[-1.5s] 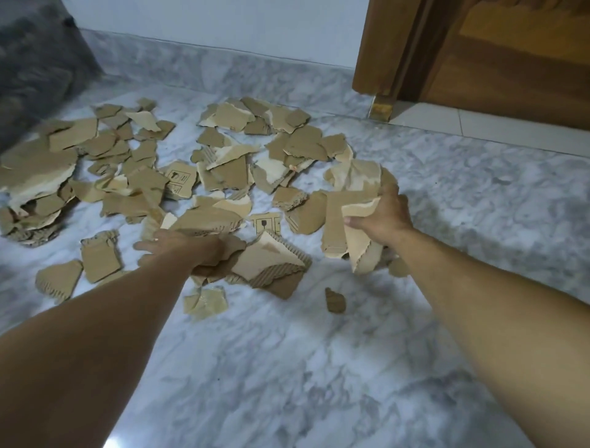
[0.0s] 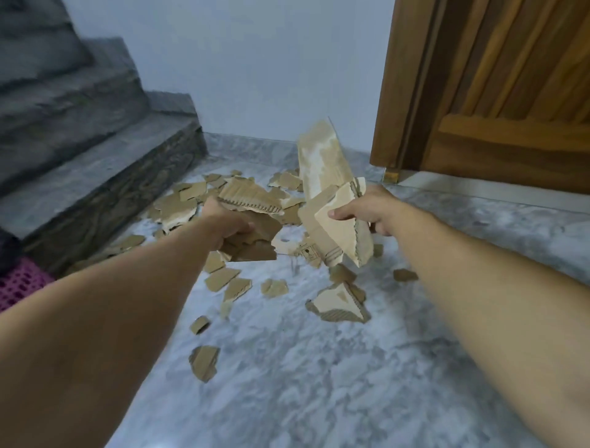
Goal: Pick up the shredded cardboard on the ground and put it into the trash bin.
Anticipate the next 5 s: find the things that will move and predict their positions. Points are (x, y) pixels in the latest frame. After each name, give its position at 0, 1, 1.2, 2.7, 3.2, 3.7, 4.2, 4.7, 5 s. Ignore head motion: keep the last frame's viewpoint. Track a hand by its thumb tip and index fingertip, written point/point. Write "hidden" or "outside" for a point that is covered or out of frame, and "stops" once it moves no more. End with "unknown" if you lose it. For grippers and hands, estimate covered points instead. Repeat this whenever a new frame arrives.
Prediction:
bunch of brown cardboard scraps: (247, 220) outside outside hidden hidden hidden hidden hidden hidden
cardboard scraps with long pale strip: (332, 203) outside outside hidden hidden hidden hidden hidden hidden
small stack of brown cardboard scraps: (226, 282) (226, 282) (226, 282) (226, 282) (226, 282) (224, 279) (246, 281) (258, 280) (230, 267)
cardboard scraps with white corrugated piece: (338, 303) (338, 303) (338, 303) (338, 303) (338, 303) (332, 299) (330, 278) (309, 267) (293, 258)
left hand: (257, 222)/(230, 204) outside outside (185, 201)/(187, 195) (228, 258)/(222, 249) (270, 286)/(249, 266) (272, 275)/(259, 267) (265, 281)/(251, 264) (238, 275)/(208, 245)
right hand: (320, 222)/(341, 205) outside outside (271, 196)/(294, 198) (305, 259)/(324, 260) (326, 316)/(351, 289) (326, 289)/(347, 266) (308, 279)/(319, 255) (293, 267)/(301, 241)

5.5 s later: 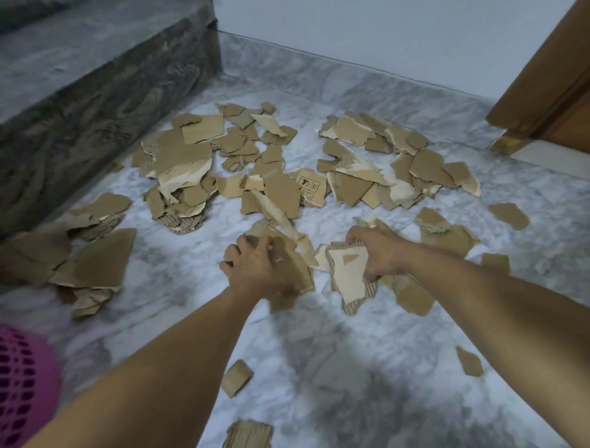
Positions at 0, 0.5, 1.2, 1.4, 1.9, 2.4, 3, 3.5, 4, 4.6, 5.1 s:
pink trash bin with black liner: (24, 383) (24, 383) (24, 383) (24, 383) (24, 383) (24, 383) outside outside outside outside outside
small stack of brown cardboard scraps: (281, 265) (296, 265) (313, 286) (321, 281) (203, 246) hidden hidden hidden hidden hidden hidden
cardboard scraps with white corrugated piece: (351, 271) (349, 278) (378, 268) (384, 263) (338, 218) outside outside outside outside hidden hidden
left hand: (298, 282)/(271, 243) (294, 282)/(287, 243) (301, 287)/(301, 263) (303, 285)/(305, 281) (208, 254)/(207, 237) outside unknown
right hand: (366, 281)/(349, 244) (360, 291)/(353, 245) (389, 293)/(391, 271) (389, 293)/(395, 269) (343, 262)/(357, 227) outside outside outside outside/(10, 260) (311, 290)/(303, 264) (344, 318)/(329, 296)

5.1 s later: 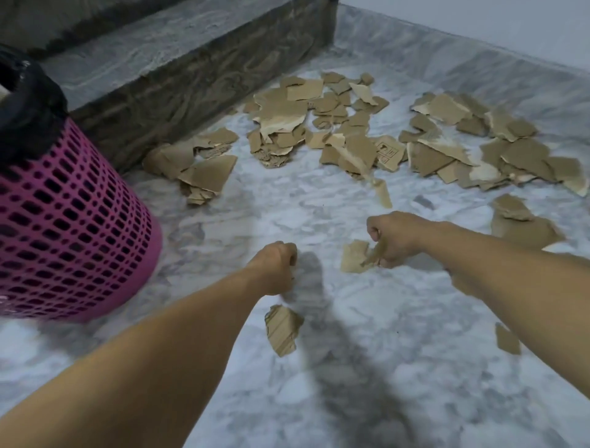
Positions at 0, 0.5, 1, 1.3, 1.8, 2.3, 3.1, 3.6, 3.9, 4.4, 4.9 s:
handful of small brown cardboard scraps: (288, 282) (287, 331) (328, 306) (436, 265) (471, 278) (476, 262) (467, 248) (472, 245) (480, 272) (523, 345) (451, 275)
handful of taped cardboard scraps: (365, 255) (353, 263) (480, 255) (579, 290) (585, 299) (555, 260) (501, 211) (519, 216) (559, 231) (526, 267) (503, 229)
left hand: (288, 274)/(291, 264) (302, 320)/(294, 293) (326, 298)/(338, 296) (446, 269)/(434, 262) (467, 271)/(484, 247) (475, 266)/(479, 239) (466, 251)/(461, 221) (464, 245)/(462, 226) (492, 277)/(475, 252) (510, 336)/(533, 327) (437, 275)/(452, 258)
right hand: (388, 263)/(379, 240) (355, 271)/(361, 253) (488, 260)/(498, 259) (569, 287)/(583, 277) (587, 305)/(589, 298) (560, 261)/(564, 250) (502, 210)/(525, 198) (514, 214)/(536, 203) (555, 225)/(563, 217) (525, 274)/(529, 254) (501, 238)/(509, 224)

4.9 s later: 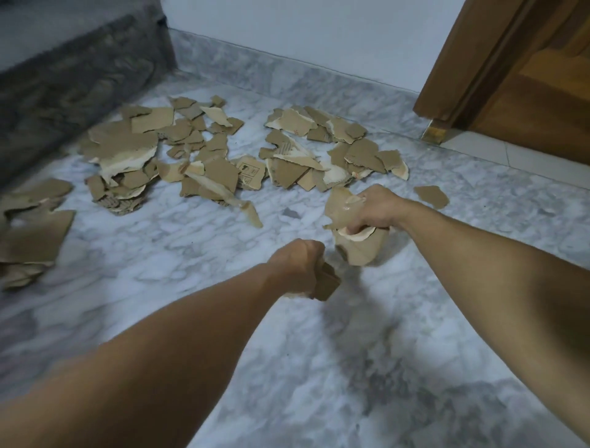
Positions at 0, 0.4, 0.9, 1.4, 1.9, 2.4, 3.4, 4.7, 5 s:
handful of small brown cardboard scraps: (322, 282) (89, 175) hidden outside hidden hidden hidden hidden hidden
handful of taped cardboard scraps: (354, 226) (205, 136) outside outside hidden hidden hidden hidden hidden
bunch of broad brown cardboard pieces: (32, 231) (32, 231) (32, 231) (32, 231) (32, 231) (32, 231) (54, 238) (63, 220) (45, 207)
thick stack of torn cardboard: (122, 164) (122, 164) (122, 164) (122, 164) (122, 164) (122, 164) (122, 175) (111, 180) (108, 168)
left hand: (308, 287)/(313, 268) (77, 174)/(75, 157) unknown
right hand: (350, 236)/(355, 222) (184, 138)/(193, 114) outside outside outside (138, 147)/(149, 137) (132, 181)/(142, 174) (105, 179)/(116, 156) (96, 164)/(116, 144)

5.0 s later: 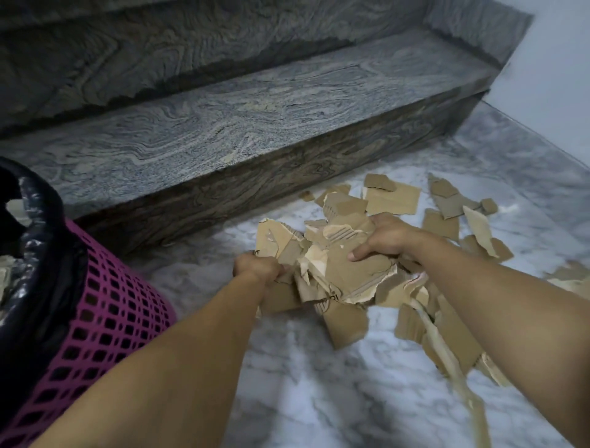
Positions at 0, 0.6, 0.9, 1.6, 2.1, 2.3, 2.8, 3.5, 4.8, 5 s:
bunch of broad brown cardboard pieces: (278, 263) (265, 205) (147, 165) outside outside outside outside hidden hidden hidden
thick stack of torn cardboard: (348, 260) (427, 182) (331, 130) outside outside outside (2, 351) outside hidden hidden
cardboard scraps with dangling tape: hidden (343, 318) (343, 318) (343, 318) (343, 318) (343, 318) (343, 318) (343, 318) (339, 313) (365, 314)
cardboard scraps with pale pointed piece: outside outside outside hidden hidden hidden hidden hidden (553, 373) (533, 364)
left hand: (289, 266)/(271, 261) (269, 205)/(239, 188) (157, 168)/(133, 143) outside outside outside outside outside (389, 326)/(328, 325) (416, 326)/(369, 314)
right hand: (344, 258)/(363, 227) (411, 187)/(443, 154) (339, 136)/(380, 102) outside outside (17, 346)/(44, 290) (43, 366)/(57, 299) (65, 213)/(68, 178) (553, 363)/outside (532, 352)/(574, 331)

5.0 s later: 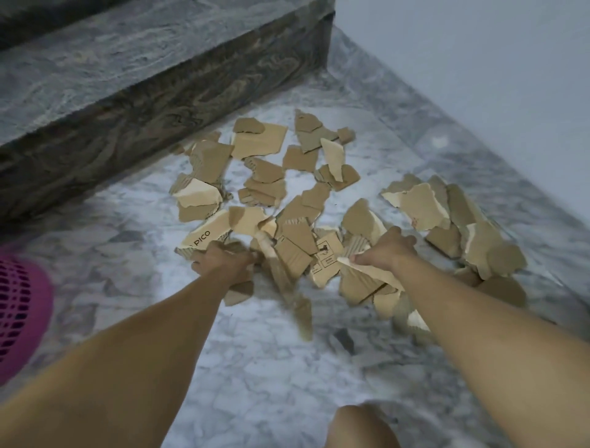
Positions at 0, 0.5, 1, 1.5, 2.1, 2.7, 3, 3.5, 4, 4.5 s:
cardboard scraps with dangling tape: (221, 249) (249, 249) (260, 238) (259, 236) (109, 193) hidden hidden outside outside outside
cardboard scraps with pale pointed piece: (367, 268) (343, 259) (318, 251) (321, 250) (250, 189) outside outside outside outside outside
left hand: (258, 252)/(225, 250) (267, 245)/(214, 227) (265, 255)/(240, 236) (268, 244)/(247, 231) (126, 187)/(79, 169) unknown
right hand: (351, 257)/(395, 235) (327, 253)/(351, 239) (307, 252)/(326, 232) (316, 251)/(327, 229) (230, 190)/(248, 157) outside outside outside outside (190, 161)/(192, 162)

